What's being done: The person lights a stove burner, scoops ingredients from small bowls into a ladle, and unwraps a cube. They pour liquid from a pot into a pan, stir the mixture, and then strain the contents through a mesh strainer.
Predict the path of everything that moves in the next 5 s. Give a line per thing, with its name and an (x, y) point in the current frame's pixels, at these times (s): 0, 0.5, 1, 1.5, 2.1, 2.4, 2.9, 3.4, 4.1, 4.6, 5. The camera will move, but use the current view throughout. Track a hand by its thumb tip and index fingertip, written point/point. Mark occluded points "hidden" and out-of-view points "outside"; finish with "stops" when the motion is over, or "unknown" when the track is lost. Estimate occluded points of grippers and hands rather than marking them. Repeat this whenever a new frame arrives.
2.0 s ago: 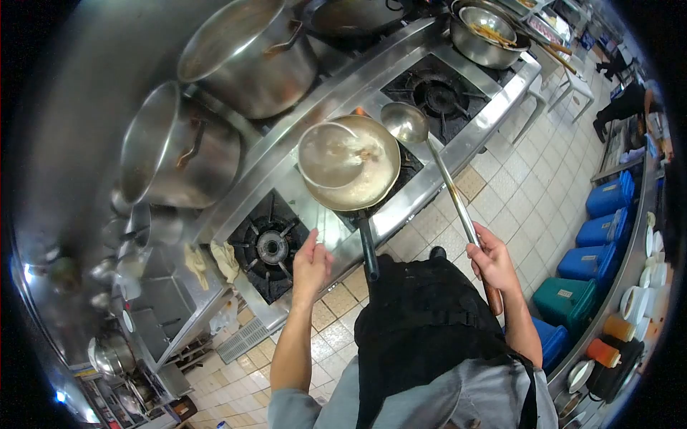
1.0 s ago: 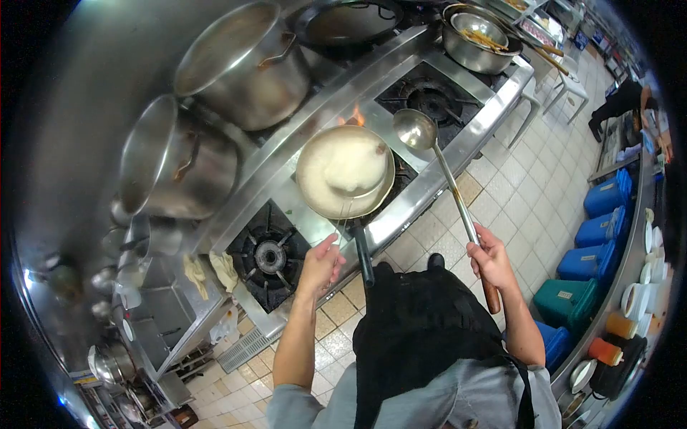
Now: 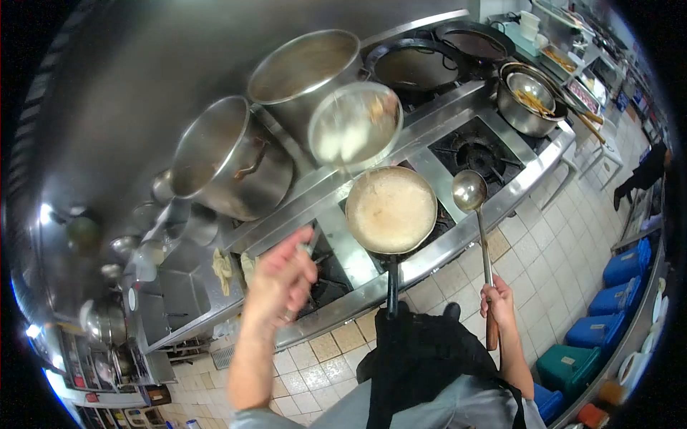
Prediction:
round wire mesh strainer: (355, 127) (313, 87) (270, 51) (358, 197) (369, 216) (393, 213) (395, 198) (392, 201) (360, 187) (385, 217) (391, 197)
long steel ladle with wooden handle: (484, 247) (493, 252) (501, 253) (499, 255) (509, 266) (507, 266) (508, 262) (503, 261) (504, 260) (515, 263) (516, 254)
left hand: (304, 252)/(308, 231) (264, 142)/(264, 120) (243, 189)/(243, 150) (332, 285)/(331, 256) (362, 293)/(359, 275) (376, 284)/(372, 268) (384, 277)/(380, 266) (376, 291)/(375, 278) (346, 282)/(341, 261) (373, 287)/(368, 273) (389, 275)/(385, 265)
right hand: (485, 287)/(484, 275) (492, 296)/(491, 284) (501, 296)/(501, 282) (501, 294)/(500, 280) (507, 305)/(507, 292) (506, 306)/(506, 294) (508, 305)/(508, 291) (504, 302)/(504, 288) (506, 300)/(506, 286) (513, 302)/(511, 289) (517, 297)/(516, 283)

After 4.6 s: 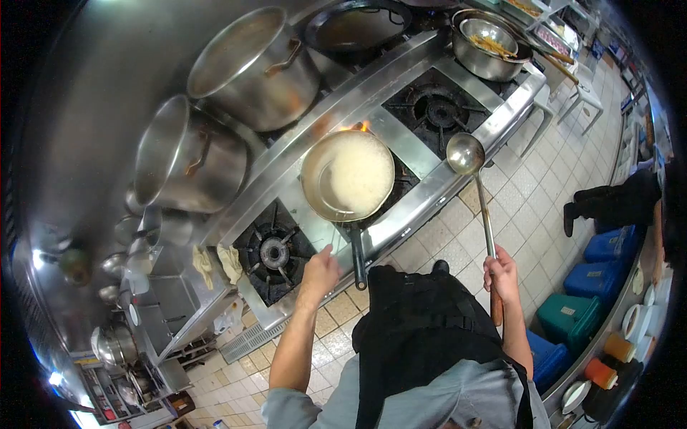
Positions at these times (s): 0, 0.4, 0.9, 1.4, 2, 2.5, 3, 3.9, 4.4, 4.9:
round wire mesh strainer: (346, 183) (349, 162) (353, 151) (288, 197) (186, 311) (170, 271) (156, 224) stops
long steel ladle with wooden handle: (486, 217) (486, 206) (471, 190) (415, 191) (346, 233) (346, 235) (297, 263) (217, 308) (190, 291) (166, 290)
left hand: (334, 258)/(329, 244) (348, 244)/(345, 233) (369, 264)/(359, 246) (294, 330)/(295, 314) (206, 351)/(205, 347) (148, 314)/(139, 308) (140, 270)/(137, 256) (149, 297)/(151, 291) (147, 270)/(151, 269) (148, 244)/(152, 240)
right hand: (489, 259)/(487, 245) (493, 254)/(491, 238) (491, 239)/(491, 241) (440, 240)/(435, 223) (357, 272)/(361, 254) (354, 279)/(356, 266) (301, 326)/(308, 300) (240, 336)/(234, 322) (204, 319)/(202, 304) (169, 309)/(171, 296)

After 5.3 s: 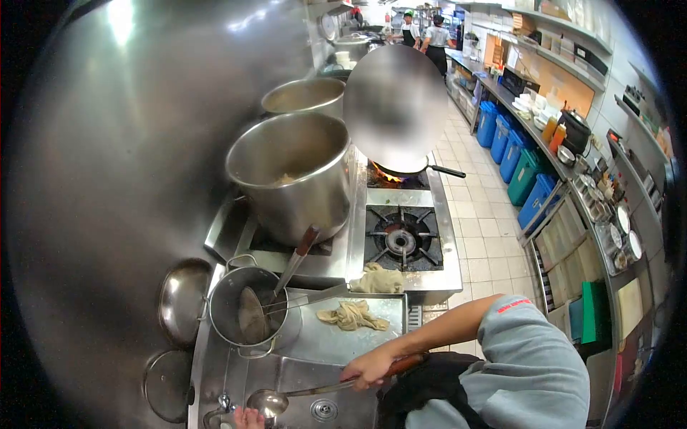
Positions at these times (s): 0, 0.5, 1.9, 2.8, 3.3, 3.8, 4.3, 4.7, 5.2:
long steel ladle with wooden handle: (333, 387) (327, 402) (346, 412) (462, 318) (489, 199) (496, 182) (500, 170) (542, 227) (553, 213)
left hand: (247, 410)/(242, 405) (281, 412)/(277, 409) (245, 414)/(246, 411) (226, 400)/(233, 399) (387, 388)/(377, 389) unknown
right hand: (359, 390)/(350, 391) (352, 410)/(352, 408) (393, 409)/(379, 407) (499, 332)/(483, 336) (507, 209)/(495, 213) unknown

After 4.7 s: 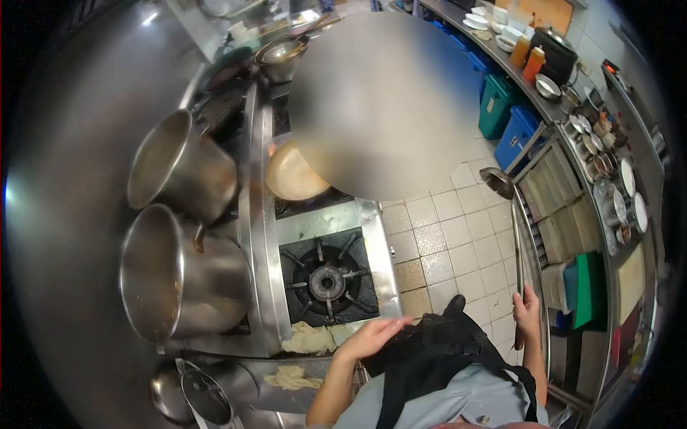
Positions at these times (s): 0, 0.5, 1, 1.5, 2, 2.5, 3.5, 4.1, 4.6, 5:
round wire mesh strainer: (207, 397) (207, 397) (207, 396) (208, 395) (208, 394) (123, 372) (278, 167) (310, 160) (268, 176) outside
long steel ladle with wooden handle: (518, 247) (538, 210) (528, 188) (480, 209) (459, 231) (471, 216) (514, 215) (500, 207) (504, 182) (446, 168)
left hand: (401, 326)/(409, 320) (472, 284)/(469, 286) (441, 262)/(437, 258) (354, 420)/(354, 409) (223, 412)/(225, 401) (257, 417)/(257, 398) (292, 213)/(293, 213) (312, 200)/(318, 204) (304, 259)/(303, 250) outside
right hand: (514, 293)/(516, 282) (550, 256)/(549, 245) (541, 237)/(538, 225) (495, 249)/(489, 245) (462, 279)/(461, 271) (470, 262)/(470, 255) (509, 252)/(508, 248) (500, 246)/(499, 242) (506, 230)/(504, 224) (473, 216)/(462, 208)

